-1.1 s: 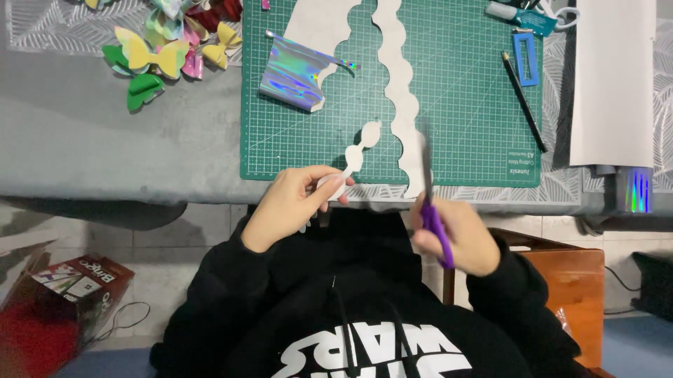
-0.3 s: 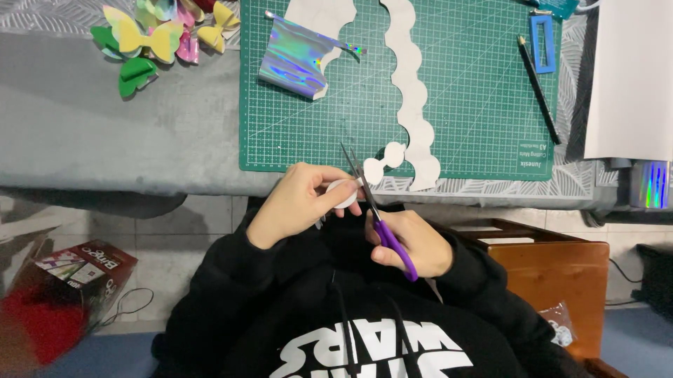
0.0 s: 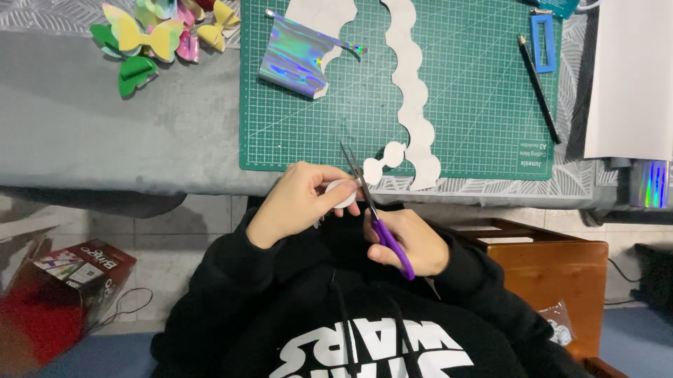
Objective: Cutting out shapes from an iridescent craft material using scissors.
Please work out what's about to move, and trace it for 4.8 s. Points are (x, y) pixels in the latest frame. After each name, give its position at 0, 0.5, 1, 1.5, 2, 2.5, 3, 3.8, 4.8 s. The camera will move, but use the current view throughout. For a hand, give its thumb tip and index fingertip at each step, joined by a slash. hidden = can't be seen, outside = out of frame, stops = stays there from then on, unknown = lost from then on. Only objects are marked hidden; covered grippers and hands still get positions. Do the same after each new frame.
purple-handled scissors: (377, 219) (371, 215) (397, 189) (438, 141) (462, 114) (397, 237) (377, 214) (373, 213) (506, 164)
white strip of linked ovals: (341, 193) (332, 190) (330, 206) (317, 216) (325, 192) (331, 189) (333, 192) (329, 192) (362, 156)
white two-lobed cutout: (384, 163) (367, 146) (367, 146) (367, 146) (367, 146) (367, 146) (367, 146) hidden hidden
white two-lobed cutout: hidden hidden hidden (362, 185) (377, 149) (372, 149) (377, 156) (372, 138) (372, 138)
left hand: (355, 185)/(357, 197) (346, 181)/(350, 194) (339, 206)/(346, 188) (342, 208)/(347, 211) (338, 184)/(347, 196) (342, 179)/(350, 190) (347, 183)/(353, 194) (341, 183)/(347, 193) (387, 172)/(362, 119)
right hand: (368, 255)/(379, 240) (358, 246)/(378, 240) (364, 219)/(370, 215) (399, 161)/(401, 159) (422, 131)/(427, 129) (399, 275)/(405, 261) (371, 248)/(383, 236) (362, 242)/(384, 241) (477, 188)/(497, 161)

